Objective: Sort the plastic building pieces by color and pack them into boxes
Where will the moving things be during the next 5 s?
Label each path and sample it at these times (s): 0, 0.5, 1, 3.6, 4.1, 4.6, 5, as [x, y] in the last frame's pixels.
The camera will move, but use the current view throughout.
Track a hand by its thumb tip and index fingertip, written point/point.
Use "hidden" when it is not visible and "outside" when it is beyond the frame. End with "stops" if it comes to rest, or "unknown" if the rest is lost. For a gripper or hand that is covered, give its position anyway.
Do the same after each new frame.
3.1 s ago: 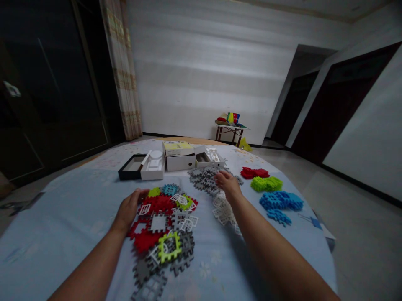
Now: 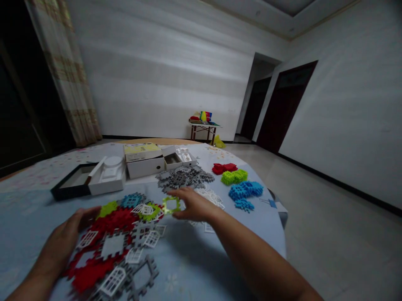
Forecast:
lime green square frame piece: [171, 205] [228, 171] [227, 174] hidden hidden hidden hidden
lime green frame piece: [150, 212] [150, 212] [150, 212] [235, 173] [232, 173] [230, 175] hidden
right hand: [175, 219]/[168, 195] [231, 177]/[225, 167] [227, 175]/[221, 167] [243, 171]/[239, 171] [230, 173]/[229, 168] [229, 175]/[226, 171] [170, 203]/[164, 198]

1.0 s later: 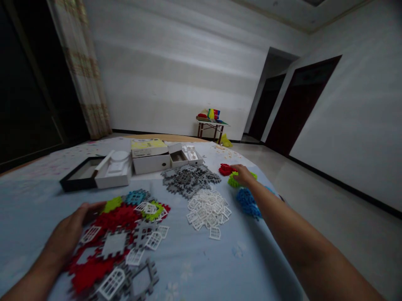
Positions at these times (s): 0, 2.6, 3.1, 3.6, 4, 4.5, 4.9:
lime green frame piece: [153, 211] [244, 175] [241, 175] [238, 176] hidden hidden hidden
white window piece: hidden [158, 202] [158, 202] [158, 202] [158, 202] [158, 204] [191, 190]
right hand: [236, 177]/[230, 167] [253, 174]/[248, 173] [238, 175]/[238, 169] [237, 177]/[234, 172] [175, 203]/[169, 197] [165, 201]/[161, 204] [195, 191]/[191, 190]

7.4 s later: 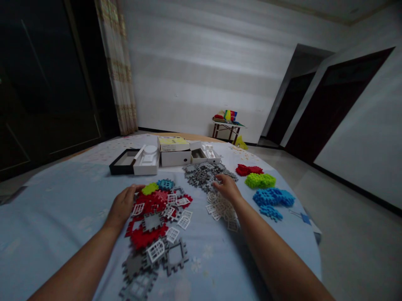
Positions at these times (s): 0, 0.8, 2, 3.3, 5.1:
right hand: [213, 183]/[215, 178] [190, 214]/[186, 207] [178, 205]/[172, 197] [175, 186]/[174, 181] [284, 184]/[281, 181]

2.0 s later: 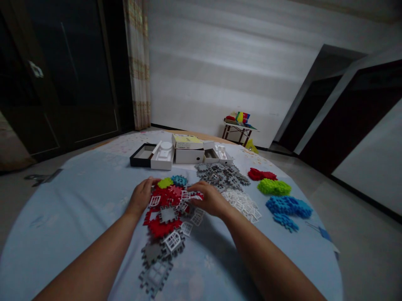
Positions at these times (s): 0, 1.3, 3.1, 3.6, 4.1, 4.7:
blue toothed tile: hidden hidden [176, 178] [176, 178] [173, 179] [190, 193]
right hand: [193, 201]/[188, 193] [190, 183]/[188, 178] [302, 193]/[299, 190] [215, 179]/[212, 175] [176, 182]/[170, 177] [192, 203]/[186, 195]

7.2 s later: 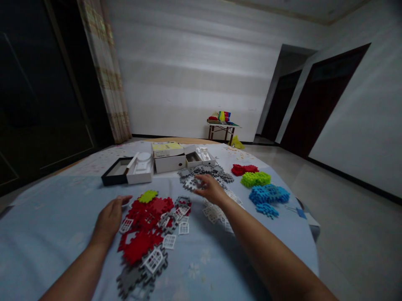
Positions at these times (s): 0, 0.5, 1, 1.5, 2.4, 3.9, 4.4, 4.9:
red toothed tile: hidden hidden hidden hidden [175, 206] [230, 169] [247, 160] hidden
left hand: [120, 199]/[131, 198] [121, 198]/[131, 199] [122, 198]/[132, 199] [125, 199]/[134, 199] [155, 203]/[157, 198] unknown
right hand: [196, 193]/[194, 179] [183, 205]/[183, 192] [193, 192]/[193, 179] [193, 195]/[190, 188] [185, 213]/[180, 208] [228, 175]/[229, 165] [246, 163]/[250, 158] [224, 166]/[223, 161]

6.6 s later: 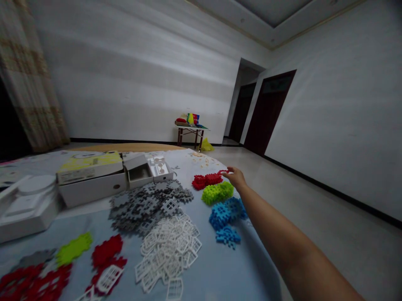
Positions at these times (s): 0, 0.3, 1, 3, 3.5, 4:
red solid toothed tile: [107, 250] [107, 250] [107, 250] [155, 201] [210, 171] hidden
right hand: [223, 173]/[227, 168] [221, 171]/[224, 166] [185, 195]/[182, 191] [152, 213]/[157, 196] [207, 174]/[212, 169] [175, 198]/[174, 190]

